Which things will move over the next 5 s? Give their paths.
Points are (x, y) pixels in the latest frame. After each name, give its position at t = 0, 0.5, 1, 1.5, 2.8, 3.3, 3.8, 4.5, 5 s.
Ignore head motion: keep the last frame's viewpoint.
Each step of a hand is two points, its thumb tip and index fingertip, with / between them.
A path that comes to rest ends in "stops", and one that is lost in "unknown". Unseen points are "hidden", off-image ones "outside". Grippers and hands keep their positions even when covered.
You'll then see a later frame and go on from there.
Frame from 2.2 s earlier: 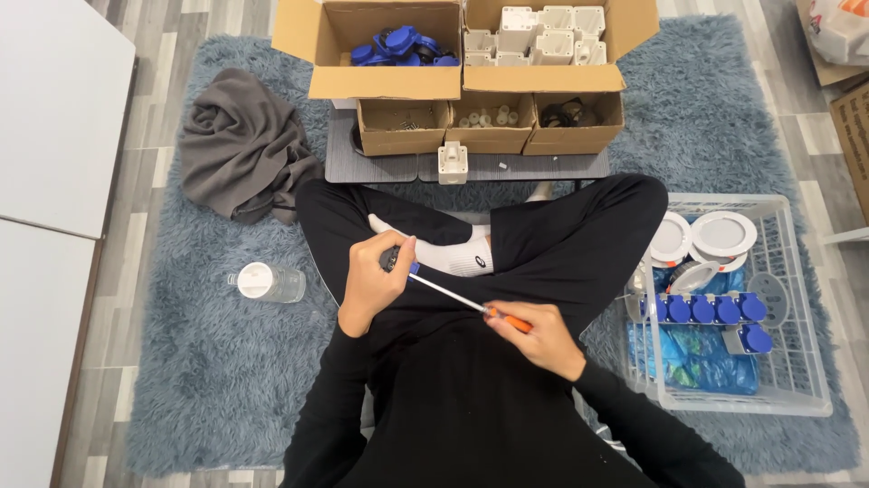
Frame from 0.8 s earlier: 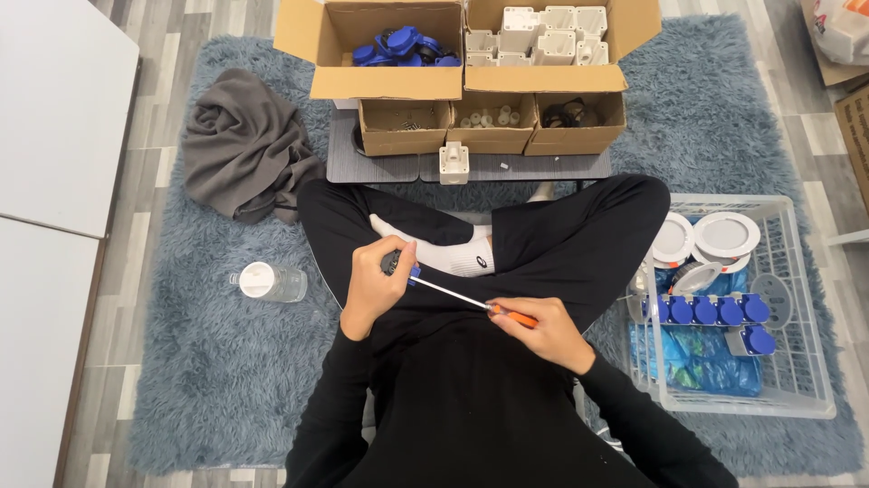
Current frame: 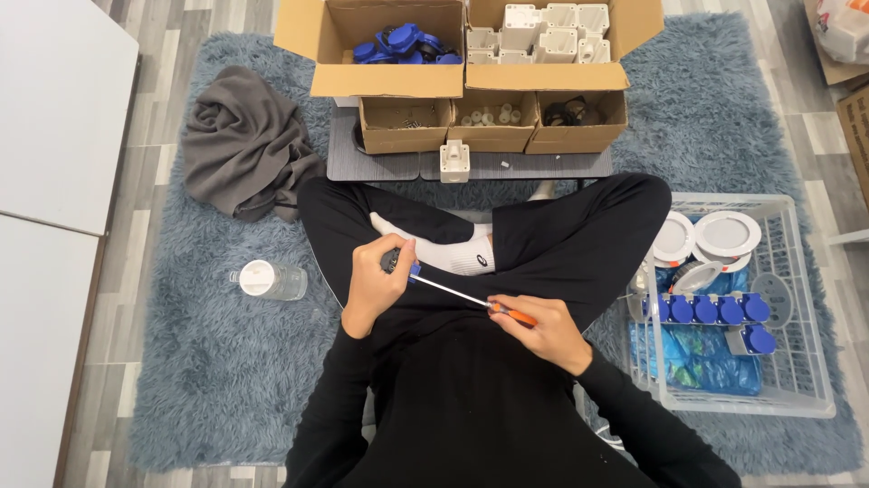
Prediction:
orange-handled screwdriver: (478, 302) (472, 303) (473, 303) (470, 320) stops
blue and black flip-lid socket: (398, 262) (394, 258) (389, 253) (405, 252) (460, 270) stops
left hand: (413, 240)/(415, 265) (409, 236)/(411, 259) (403, 236)/(403, 246) (429, 260)/(420, 231) (444, 242)/(462, 276) (443, 244)/(466, 273) (450, 243)/(466, 267) (444, 245)/(464, 269) (448, 249)/(471, 270)
right hand: (494, 317)/(489, 298) (491, 317)/(484, 304) (492, 315)/(481, 307) (492, 328)/(490, 316) (486, 256)/(466, 259) (474, 265)/(468, 262) (446, 286)/(459, 250) (483, 264)/(462, 255) (479, 269)/(464, 259)

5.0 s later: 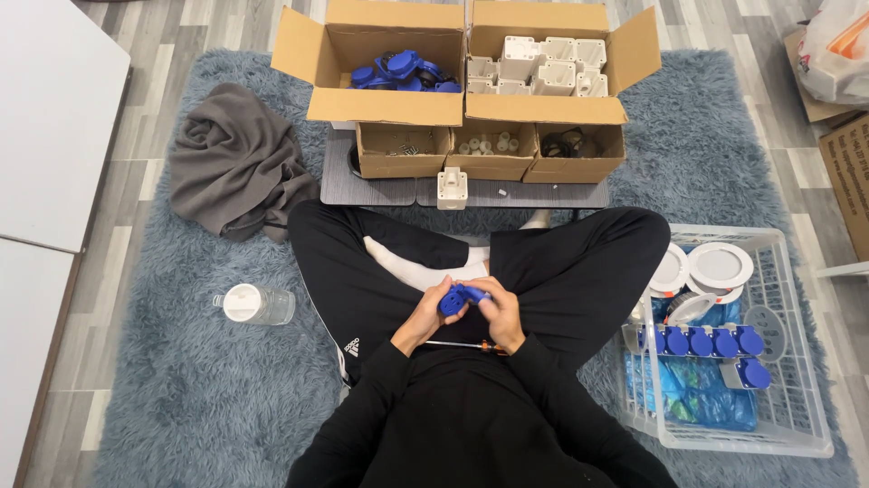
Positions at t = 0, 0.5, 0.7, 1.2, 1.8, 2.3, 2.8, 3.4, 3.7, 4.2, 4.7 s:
blue and black flip-lid socket: (456, 300) (458, 296) (458, 297) (455, 299) (455, 299) (454, 299) (455, 301) (457, 306) (456, 305) (475, 281) (413, 136)
left hand: (447, 273)/(468, 295) (450, 276)/(465, 289) (448, 277)/(462, 291) (448, 272)/(462, 296) (446, 271)/(462, 297) (446, 272)/(463, 297) (443, 273)/(465, 294) (445, 279)/(462, 308) (446, 275)/(468, 300) (483, 291)/(490, 263) (417, 117)/(421, 109)
right hand: (477, 294)/(462, 283) (446, 313)/(460, 276) (447, 314)/(460, 277) (453, 315)/(458, 279) (453, 315)/(458, 282) (453, 315)/(458, 283) (480, 296)/(464, 284) (492, 282)/(475, 290) (469, 306)/(466, 288) (472, 298)/(488, 261) (508, 276)/(520, 245)

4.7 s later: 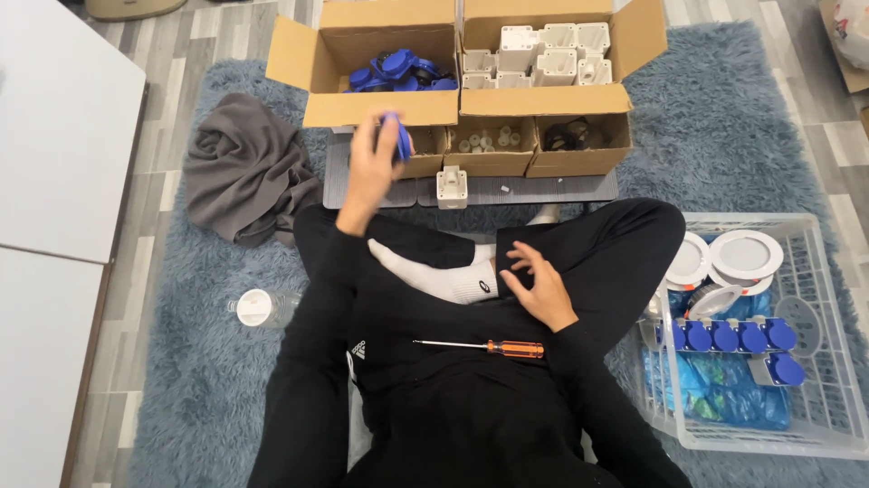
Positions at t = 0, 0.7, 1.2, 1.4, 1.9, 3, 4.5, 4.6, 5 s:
blue and black flip-lid socket: (396, 138) (387, 65) (332, 77) stops
white plastic socket housing: (452, 187) (452, 187) (452, 187) (452, 187) (452, 187) (453, 196) (453, 205) stops
left hand: (393, 121)/(398, 112) (402, 59)/(397, 47) (487, 411)/(516, 413) (500, 419)/(508, 422) (467, 235)/(467, 221) (466, 212)/(438, 177) (463, 221)/(445, 192) stops
right hand: (505, 274)/(517, 242) (502, 278)/(507, 253) (501, 276)/(501, 258) (503, 267)/(501, 250) (490, 217)/(496, 196) (497, 214)/(498, 200) (452, 190)/(448, 188) stops

